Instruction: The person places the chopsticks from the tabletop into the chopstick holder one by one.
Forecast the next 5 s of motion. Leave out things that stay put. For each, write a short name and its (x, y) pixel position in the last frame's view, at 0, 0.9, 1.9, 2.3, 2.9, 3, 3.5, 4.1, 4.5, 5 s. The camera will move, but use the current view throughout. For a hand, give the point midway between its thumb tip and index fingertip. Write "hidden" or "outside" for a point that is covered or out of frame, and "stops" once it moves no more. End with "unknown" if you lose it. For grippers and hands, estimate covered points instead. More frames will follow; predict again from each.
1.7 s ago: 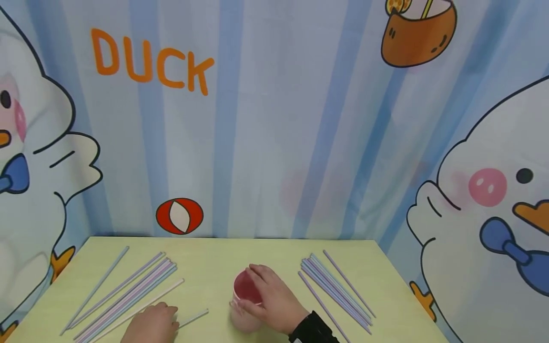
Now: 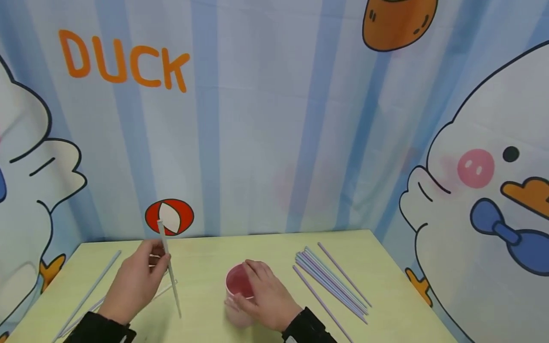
pale green chopstick: (170, 269) (206, 244) (224, 269) (223, 270) (231, 267) stops
pinkish white chopstick: (160, 294) (160, 294) (160, 294) (160, 294) (160, 294) (160, 294) (160, 294) (145, 306) (151, 304) (151, 266)
left hand: (176, 246) (204, 224) (226, 250) (225, 256) (218, 264) (208, 268) (161, 293) (163, 290) (166, 289) (171, 256)

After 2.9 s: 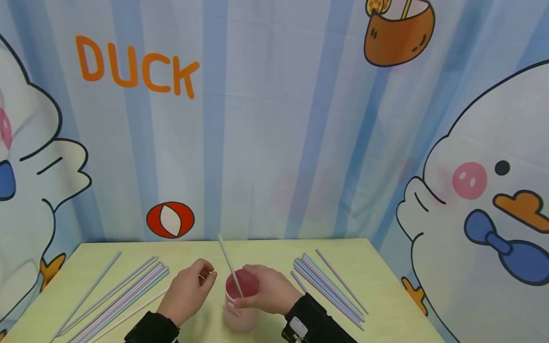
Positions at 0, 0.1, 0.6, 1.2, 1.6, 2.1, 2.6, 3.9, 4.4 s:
pinkish white chopstick: (131, 315) (131, 315) (131, 315) (160, 297) (163, 297) (166, 259) (178, 246) (221, 259) (228, 269)
left hand: (218, 267) (208, 271) (161, 295) (162, 292) (165, 291) (172, 257) (174, 222) (218, 237) (227, 250)

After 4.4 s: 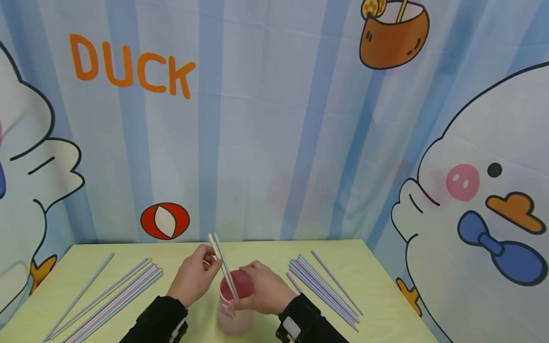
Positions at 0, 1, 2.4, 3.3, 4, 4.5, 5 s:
light blue chopstick: (121, 308) (121, 308) (155, 303) (166, 283) (171, 249) (193, 238) (214, 260)
left hand: (222, 251) (161, 281) (161, 300) (177, 273) (173, 226) (191, 215) (208, 229)

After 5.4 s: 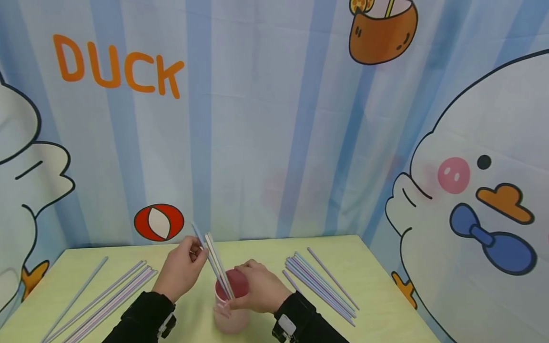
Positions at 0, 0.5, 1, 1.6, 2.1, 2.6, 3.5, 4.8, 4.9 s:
pale green chopstick: (112, 308) (112, 308) (112, 308) (112, 308) (135, 281) (139, 294) (161, 288) (180, 236) (185, 236)
left hand: (210, 243) (218, 255) (191, 269) (148, 287) (147, 289) (152, 292) (172, 277) (181, 214) (185, 214)

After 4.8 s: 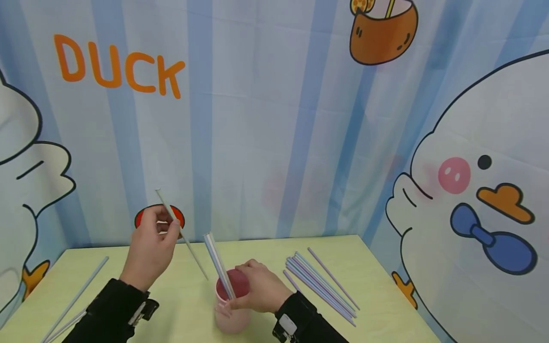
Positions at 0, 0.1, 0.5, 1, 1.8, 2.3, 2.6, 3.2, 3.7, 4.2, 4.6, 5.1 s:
pale green chopstick: (183, 235) (187, 235) (200, 244) (208, 253) (215, 265) (217, 270) stops
lilac chopstick: (115, 302) (115, 302) (115, 302) (115, 302) (115, 302) (115, 302) (115, 302) (115, 302) (115, 302) (140, 285) (141, 299) (149, 303)
left hand: (182, 214) (186, 214) (198, 219) (206, 231) (214, 249) (216, 254) (215, 256) (167, 276) (143, 291) (144, 290) (148, 293) (157, 293)

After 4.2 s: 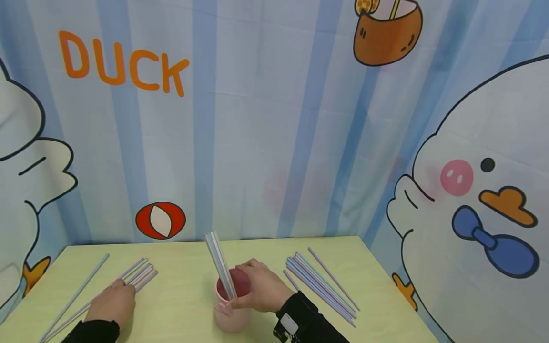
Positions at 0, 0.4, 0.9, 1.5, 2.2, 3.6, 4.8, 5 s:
lilac chopstick: (144, 282) (145, 296) (152, 300) (158, 282) (174, 260) (207, 255) (218, 269) (218, 269)
left hand: (144, 288) (149, 291) (157, 291) (169, 266) (178, 233) (204, 233) (213, 254) (205, 258)

